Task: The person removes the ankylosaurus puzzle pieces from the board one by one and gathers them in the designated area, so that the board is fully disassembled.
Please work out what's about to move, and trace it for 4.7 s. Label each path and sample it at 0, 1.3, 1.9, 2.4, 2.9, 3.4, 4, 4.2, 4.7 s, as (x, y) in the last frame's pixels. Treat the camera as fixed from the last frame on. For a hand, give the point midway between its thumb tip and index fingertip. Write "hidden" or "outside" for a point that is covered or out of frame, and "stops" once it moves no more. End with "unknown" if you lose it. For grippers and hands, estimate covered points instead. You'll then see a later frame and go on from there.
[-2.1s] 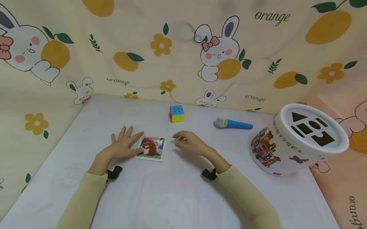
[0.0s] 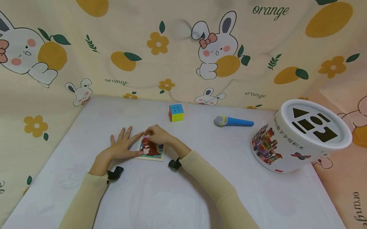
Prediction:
red and purple corner puzzle piece: (146, 139) (150, 138) (172, 137) (175, 141) stops
right hand: (150, 137) (154, 132) (175, 133) (178, 136) (179, 135) (158, 136) (151, 139) stops

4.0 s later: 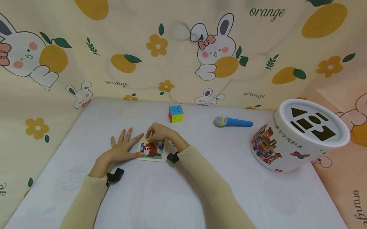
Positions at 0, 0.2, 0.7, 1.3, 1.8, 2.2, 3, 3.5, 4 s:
purple and orange edge puzzle piece: (151, 141) (151, 141) (151, 141) (151, 141) (151, 141) (151, 140) (154, 135) (175, 136) (185, 141)
right hand: (151, 140) (151, 141) (152, 141) (152, 143) (152, 141) (152, 141) (156, 133) (179, 136) (188, 139)

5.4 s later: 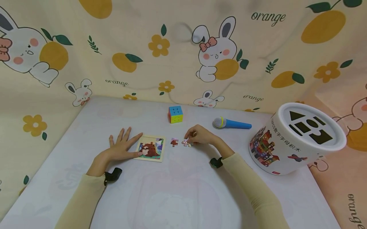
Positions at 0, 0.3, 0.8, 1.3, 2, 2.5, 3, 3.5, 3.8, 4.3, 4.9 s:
white and green corner puzzle piece: (159, 142) (159, 142) (159, 142) (159, 142) (158, 143) (158, 143) (158, 141) (167, 138) (183, 138) (200, 143) (200, 145)
left hand: (145, 144) (145, 144) (145, 143) (148, 147) (149, 153) stops
right hand: (190, 141) (188, 139) (172, 137) (161, 141) (161, 145) (161, 145) (161, 143) (169, 138) (187, 137) (203, 141) (202, 143)

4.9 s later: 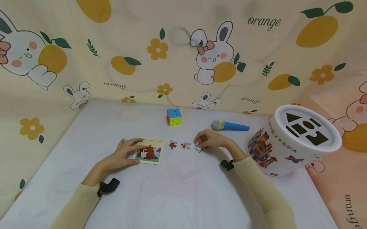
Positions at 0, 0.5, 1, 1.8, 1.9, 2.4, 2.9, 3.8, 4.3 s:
right hand: (200, 145) (197, 141) (169, 142) (145, 150) stops

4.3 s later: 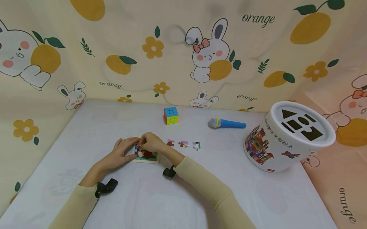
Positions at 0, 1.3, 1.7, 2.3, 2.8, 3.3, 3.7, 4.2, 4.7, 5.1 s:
blue and red edge puzzle piece: (138, 148) (140, 146) (150, 147) (169, 155) stops
right hand: (143, 147) (146, 146) (156, 145) (173, 153) (174, 152) (165, 150) (150, 146) stops

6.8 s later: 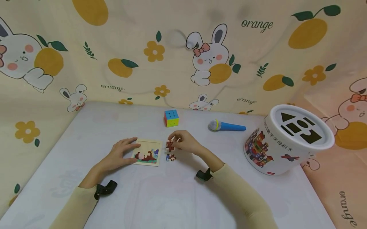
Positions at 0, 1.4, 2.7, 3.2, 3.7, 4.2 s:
dark red center puzzle piece: (170, 146) (184, 158) hidden hidden hidden hidden
right hand: (173, 143) (187, 155) (155, 151) stops

